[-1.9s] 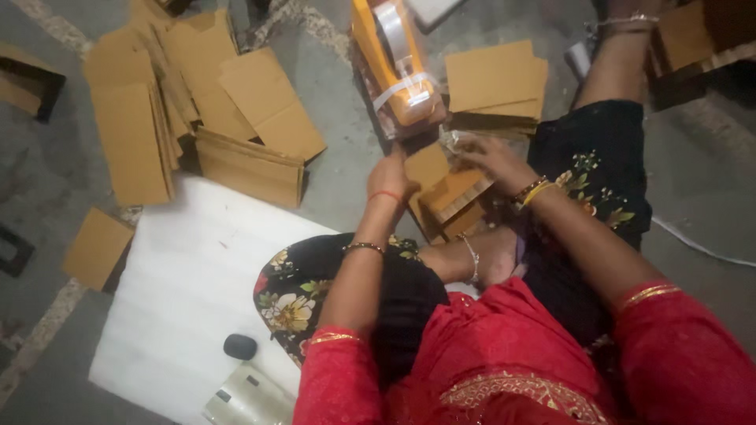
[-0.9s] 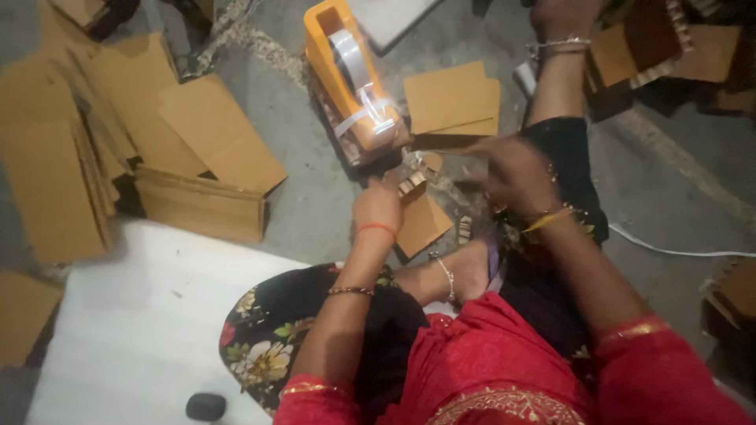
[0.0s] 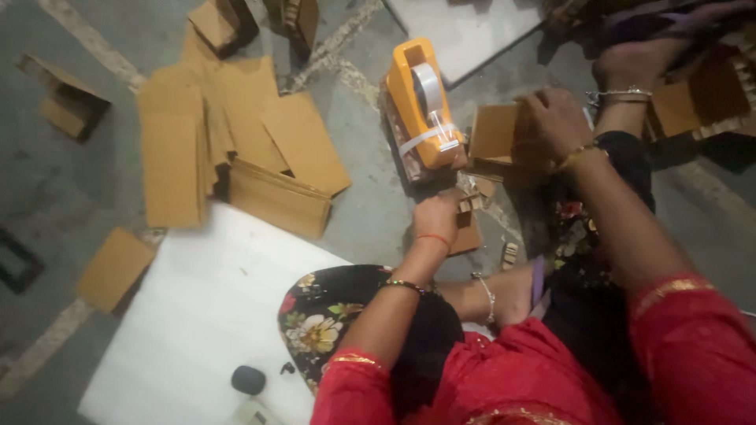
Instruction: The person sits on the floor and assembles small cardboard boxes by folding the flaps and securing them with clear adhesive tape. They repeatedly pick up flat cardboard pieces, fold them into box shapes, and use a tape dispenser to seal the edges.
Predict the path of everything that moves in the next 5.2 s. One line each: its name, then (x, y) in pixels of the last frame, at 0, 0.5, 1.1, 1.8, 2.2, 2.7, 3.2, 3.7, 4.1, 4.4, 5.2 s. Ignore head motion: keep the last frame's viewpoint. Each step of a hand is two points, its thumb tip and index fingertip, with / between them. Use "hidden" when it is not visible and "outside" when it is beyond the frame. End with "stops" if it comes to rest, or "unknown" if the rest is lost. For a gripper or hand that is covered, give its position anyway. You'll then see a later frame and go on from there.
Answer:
L-shaped honeycomb cardboard piece: (465, 215) (465, 210) (462, 218) (462, 210) (467, 207) (466, 201) (473, 212) (479, 194) (458, 207) (464, 217) (475, 213)
small square cardboard sheet: (501, 132) (467, 235) (465, 226) (465, 211) (469, 206) (470, 203) hidden hidden hidden hidden hidden
left hand: (449, 205)/(455, 202) (456, 202)/(475, 194) (446, 215)/(448, 201) (440, 206)/(449, 190) (440, 200)/(448, 191) (438, 196)/(447, 188) (447, 204)/(457, 196) (455, 212)/(450, 188) (451, 220)/(420, 190) (453, 216)/(455, 198) (464, 211)/(461, 193)
right hand: (523, 143)/(522, 106) (473, 247)/(478, 223) (464, 216)/(469, 198) (451, 122)/(457, 122) (477, 228)/(478, 232) (472, 190)/(482, 167) (459, 177)/(459, 171) (510, 175)/(487, 173) (477, 209)/(475, 183) (472, 211)/(473, 192) (478, 210)/(488, 220)

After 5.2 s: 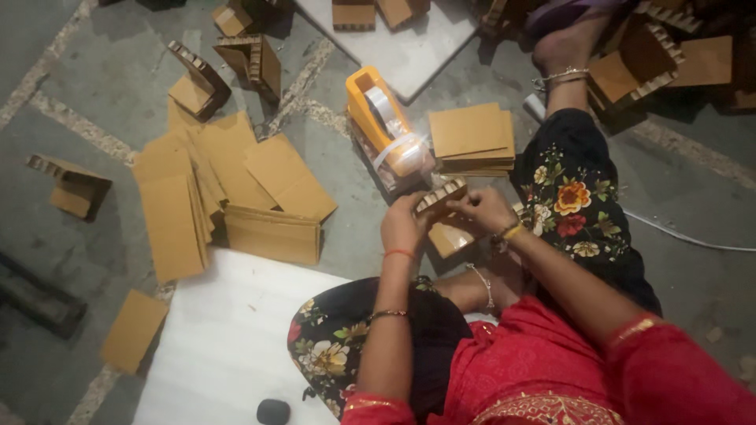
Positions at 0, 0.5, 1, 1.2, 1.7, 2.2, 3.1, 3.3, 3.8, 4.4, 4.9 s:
L-shaped honeycomb cardboard piece: (444, 210) (441, 208) (472, 204) (448, 211) (425, 207) (432, 211) (451, 198) (481, 229) (566, 275) hidden hidden
long creased cardboard sheet: hidden hidden (469, 190) hidden hidden hidden (446, 191) (481, 223) hidden hidden hidden
stack of long cardboard sheets: (273, 236) (273, 236) (273, 236) (273, 236) (273, 236) (273, 236) (273, 236) (273, 236) (273, 236) (256, 229) (280, 188)
left hand: (432, 210)/(426, 194) (420, 208)/(422, 188) (450, 216)/(465, 196) (438, 221)/(443, 183) (413, 225)/(411, 198) (420, 214)/(420, 196) (434, 205)/(439, 196) (472, 241)/(480, 226) (439, 220)/(417, 213) (462, 225)/(452, 215) (471, 228)/(465, 221)
right hand: (448, 207)/(460, 215) (418, 165)/(422, 158) (469, 172)/(464, 166) (453, 224)/(448, 198) (405, 138)/(407, 131) (443, 225)/(448, 227) (448, 184)/(447, 178) (488, 210)/(482, 201) (526, 211)/(510, 188) (291, 230)/(295, 212) (299, 186)/(301, 180)

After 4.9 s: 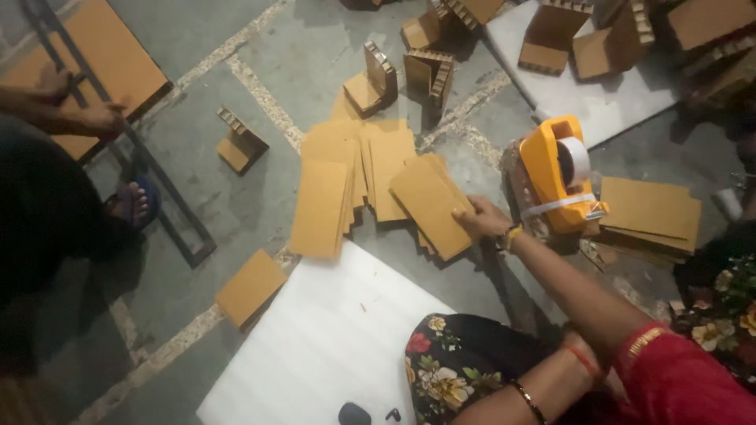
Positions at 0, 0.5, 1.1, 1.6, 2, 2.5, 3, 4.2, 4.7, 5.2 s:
stack of long cardboard sheets: (435, 208) (440, 156) (405, 159) (438, 165) (647, 273) (628, 316) (614, 314) (583, 304) (622, 306) (629, 304)
left hand: (645, 326)/(631, 313) (622, 306)/(609, 299) (581, 276)/(569, 275) (615, 300)/(602, 300) outside (604, 341)/(595, 276) (551, 303)/(554, 278) (559, 300)/(553, 281) (638, 377)/(626, 328) (562, 319)/(580, 280)
right hand: (454, 212)/(452, 206) (454, 173)/(452, 163) (414, 161)/(440, 156) (443, 178)/(441, 180) (655, 317)/(639, 283) (623, 347)/(611, 305) (634, 319)/(622, 293) (601, 316)/(600, 278) (646, 318)/(633, 280) (645, 332)/(652, 262)

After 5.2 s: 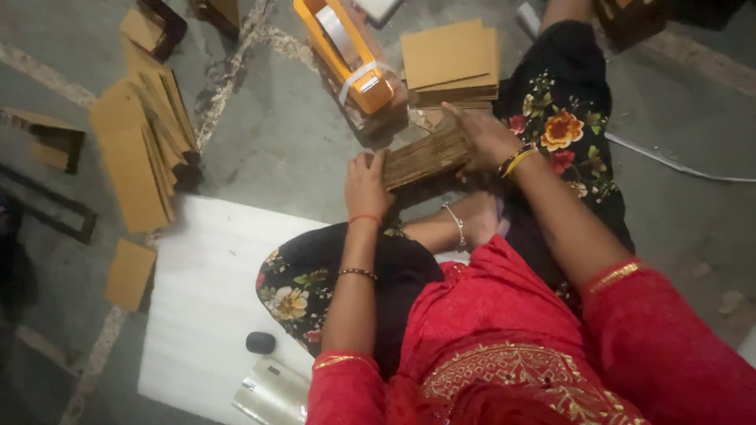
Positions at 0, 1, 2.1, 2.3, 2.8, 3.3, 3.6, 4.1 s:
stack of long cardboard sheets: (425, 158) (412, 173) (417, 170) (417, 168) (415, 162) (417, 161) (407, 157) (407, 157)
L-shaped honeycomb cardboard piece: outside outside outside outside outside outside outside (383, 237)
left hand: (388, 195)/(386, 152) (396, 170)/(390, 148) (405, 163)/(414, 167) (406, 157)/(411, 160) (407, 157)/(402, 160) (409, 160)/(399, 162) (387, 150)/(370, 144) (396, 157)/(381, 121)
right hand: (462, 176)/(443, 106) (420, 182)/(392, 151) (419, 152)/(412, 147) (420, 147)/(415, 141) (481, 110)/(486, 87) (631, 23)/(662, 17) (715, 39)/(727, 29) (480, 173)/(466, 145)

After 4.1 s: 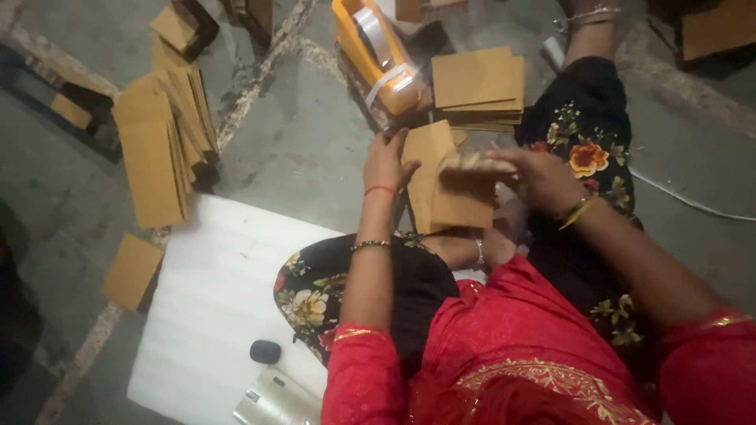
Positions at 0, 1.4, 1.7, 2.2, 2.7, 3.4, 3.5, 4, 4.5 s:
L-shaped honeycomb cardboard piece: (469, 187) (446, 187) (447, 170) (454, 181) (450, 175) (425, 150) (426, 149) (427, 158) (481, 163)
small square cardboard sheet: (474, 78) (463, 77) (483, 192) (458, 180) (454, 172) (431, 147) hidden hidden hidden
long creased cardboard sheet: (430, 168) (430, 168) (430, 168) (430, 168) (411, 138) (407, 124) (407, 122) (440, 138) (475, 155)
left hand: (417, 165)/(405, 130) (431, 185)/(436, 163) (444, 171)/(442, 152) (442, 163)/(453, 157) (433, 170)/(437, 148) (403, 150)/(406, 131) (403, 151)/(406, 131) (404, 154)/(410, 134) (453, 177)/(459, 164)
right hand: (501, 180)/(489, 153) (485, 80)/(473, 63) (484, 201)/(482, 168) (457, 182)/(454, 149) (451, 171)/(465, 127) (438, 149)/(446, 161) (438, 152)/(451, 151) (410, 110)/(414, 108) (506, 136)/(490, 136)

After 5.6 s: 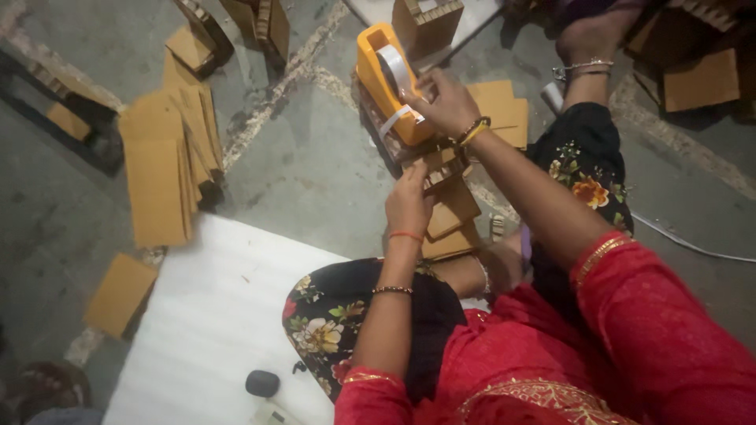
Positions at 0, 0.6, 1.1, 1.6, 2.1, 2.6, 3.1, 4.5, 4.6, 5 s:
L-shaped honeycomb cardboard piece: (446, 190) (451, 190) (452, 193) (486, 197) (461, 183) (450, 177) (454, 180) (591, 252) (504, 130) hidden
long creased cardboard sheet: hidden hidden hidden (486, 188) hidden hidden hidden hidden (508, 139) hidden
left hand: (429, 193)/(426, 162) (432, 192)/(438, 170) (430, 190)/(434, 165) (482, 216)/(487, 204) (452, 188)/(452, 167) (442, 178)/(441, 162) (447, 182)/(441, 165) (461, 186)/(448, 182) (443, 188)/(430, 180) (434, 189)/(416, 158)
right hand: (405, 98)/(425, 89) (459, 195)/(461, 208) (425, 135)/(432, 138) (485, 169)/(482, 154) (457, 187)/(460, 167) (427, 114)/(431, 111) (469, 181)/(476, 176) (555, 204)/(540, 181) (522, 125)/(519, 98) (419, 16)/outside

